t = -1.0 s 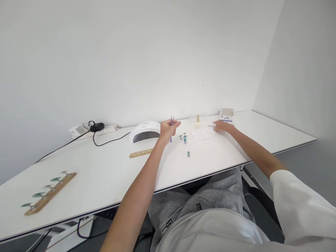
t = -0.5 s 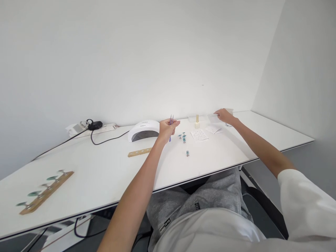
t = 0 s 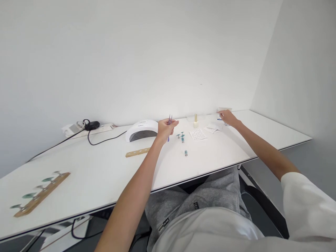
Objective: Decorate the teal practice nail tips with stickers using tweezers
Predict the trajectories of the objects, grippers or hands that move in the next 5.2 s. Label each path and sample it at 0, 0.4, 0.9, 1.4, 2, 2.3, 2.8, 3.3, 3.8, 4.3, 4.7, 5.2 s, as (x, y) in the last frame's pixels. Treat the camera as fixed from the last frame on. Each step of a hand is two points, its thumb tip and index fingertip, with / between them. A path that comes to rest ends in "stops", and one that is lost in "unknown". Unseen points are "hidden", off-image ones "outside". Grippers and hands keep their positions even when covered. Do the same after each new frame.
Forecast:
white sticker sheet with faint designs: (212, 129) (212, 129) (212, 129) (206, 121) (184, 119) (179, 115) (184, 117) (184, 116) (183, 125) (181, 120) stops
left hand: (179, 122)/(175, 123) (179, 121)/(175, 124) (179, 121)/(174, 123) (179, 120)/(175, 122) (178, 114)/(175, 122) (175, 114)/(166, 120) (185, 123)/(175, 125) (185, 124)/(176, 125) (180, 120)/(171, 124) (176, 117)/(170, 120) stops
right hand: (219, 116)/(216, 114) (214, 134)/(208, 126) (212, 127)/(207, 127) (212, 114)/(209, 115) (193, 113)/(191, 114) (186, 107)/(183, 106) (189, 114)/(189, 114) (189, 114)/(189, 115) (186, 124)/(187, 124) (187, 124)/(186, 124) (196, 133)/(202, 129) (205, 126)/(206, 122)

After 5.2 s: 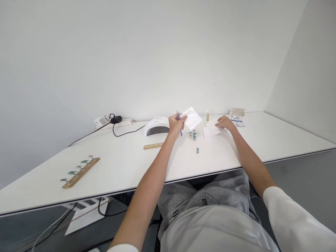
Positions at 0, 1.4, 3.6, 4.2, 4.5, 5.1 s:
purple tweezers: (180, 122) (187, 127) (179, 123) stops
white sticker sheet with faint designs: (191, 118) (200, 132) (210, 134) stops
sticker sheet with small colorful designs: (212, 130) (198, 121) (192, 116) stops
glossy white sticker sheet: hidden hidden (224, 128) (229, 120) (230, 123) (233, 125)
left hand: (187, 116)/(184, 117) (199, 123)/(191, 125) (187, 114)/(181, 118) stops
right hand: (216, 126)/(217, 122) (201, 121)/(204, 122) (223, 128)/(224, 125) (228, 116)/(230, 118) (227, 120)/(232, 121) (229, 123)/(234, 123)

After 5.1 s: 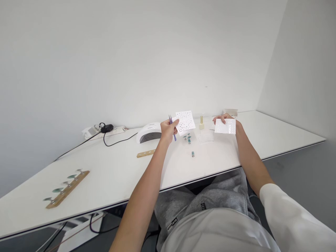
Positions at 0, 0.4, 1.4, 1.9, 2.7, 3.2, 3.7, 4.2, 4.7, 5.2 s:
sticker sheet with small colorful designs: (185, 121) (186, 122) (186, 121) (186, 122) (186, 122) (186, 122) (186, 122) (192, 120) (203, 117) (198, 117)
glossy white sticker sheet: (225, 126) (219, 123) (204, 139) stops
sticker sheet with dark designs: hidden hidden hidden (217, 128) (218, 127) (227, 106) (226, 114) (190, 129) (188, 127) (199, 126)
left hand: (180, 119)/(174, 123) (181, 120)/(175, 124) (181, 120)/(175, 124) (181, 120)/(174, 124) (181, 120)/(175, 124) (181, 120)/(175, 124) (181, 120)/(175, 124) (186, 123)/(178, 127) (186, 122)/(177, 126) (187, 123)/(185, 126)
right hand: (222, 125)/(227, 124) (218, 120)/(220, 121) (216, 127)/(215, 122) (223, 123)/(222, 121) (223, 125)/(224, 122) (231, 109)/(233, 112) (222, 116)/(223, 118) (194, 123)/(196, 125) (205, 116)/(209, 120) (204, 123)/(208, 124)

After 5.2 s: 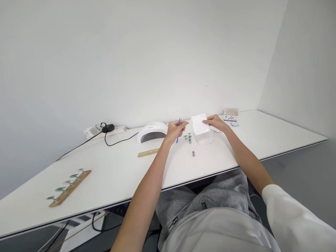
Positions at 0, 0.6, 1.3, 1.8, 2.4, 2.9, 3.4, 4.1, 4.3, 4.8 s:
sticker sheet with dark designs: (200, 126) (201, 121) (196, 124) (195, 124) (195, 124) (195, 124) (195, 124) (195, 123) (194, 122) (197, 124)
right hand: (205, 122)/(209, 124) (204, 119)/(213, 121) (196, 123)/(196, 122) (195, 123)/(197, 126) (195, 123)/(198, 126) (195, 123)/(197, 126) (194, 122)/(197, 126) (194, 122)/(196, 125) (195, 121)/(195, 124) unknown

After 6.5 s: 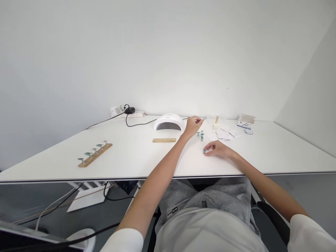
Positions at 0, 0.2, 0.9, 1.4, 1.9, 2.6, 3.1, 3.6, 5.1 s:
purple tweezers: (197, 122) (198, 121) (201, 125) (202, 128) (202, 129) (203, 128) (203, 129) (202, 129) (201, 119)
teal practice nail tip on a small stand: (204, 151) (203, 151) (212, 126) (215, 125) (214, 126) (214, 125) (214, 125) (217, 124) (211, 131)
left hand: (203, 120)/(202, 123) (203, 120)/(202, 123) (207, 122)/(205, 126) (208, 125)/(207, 129) (208, 126)/(207, 130) (208, 126)/(207, 130) (209, 126)/(208, 129) (208, 126)/(207, 129) (202, 113)/(199, 116)
right hand: (205, 155)/(204, 151) (203, 154)/(203, 153) (211, 125)/(212, 126) (214, 125)/(214, 125) (214, 126)/(213, 125) (214, 126)/(213, 125) (215, 126)/(214, 126) (216, 125)/(215, 124) (209, 130)/(210, 132)

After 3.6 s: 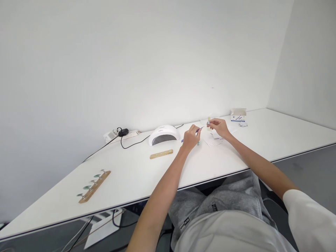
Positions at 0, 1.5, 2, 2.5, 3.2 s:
purple tweezers: (195, 133) (191, 124) (191, 124) (191, 123) (190, 122)
teal practice nail tip on a small stand: (208, 124) (204, 132) (205, 132) (205, 131) (206, 129)
left hand: (200, 129)/(201, 132) (190, 118)/(188, 121) (191, 118)/(189, 121) (191, 118)/(189, 120) (188, 117)/(187, 120)
right hand: (208, 125)/(207, 125) (203, 132)/(204, 134) (203, 131)/(205, 133) (203, 130)/(205, 130) (205, 128)/(206, 128)

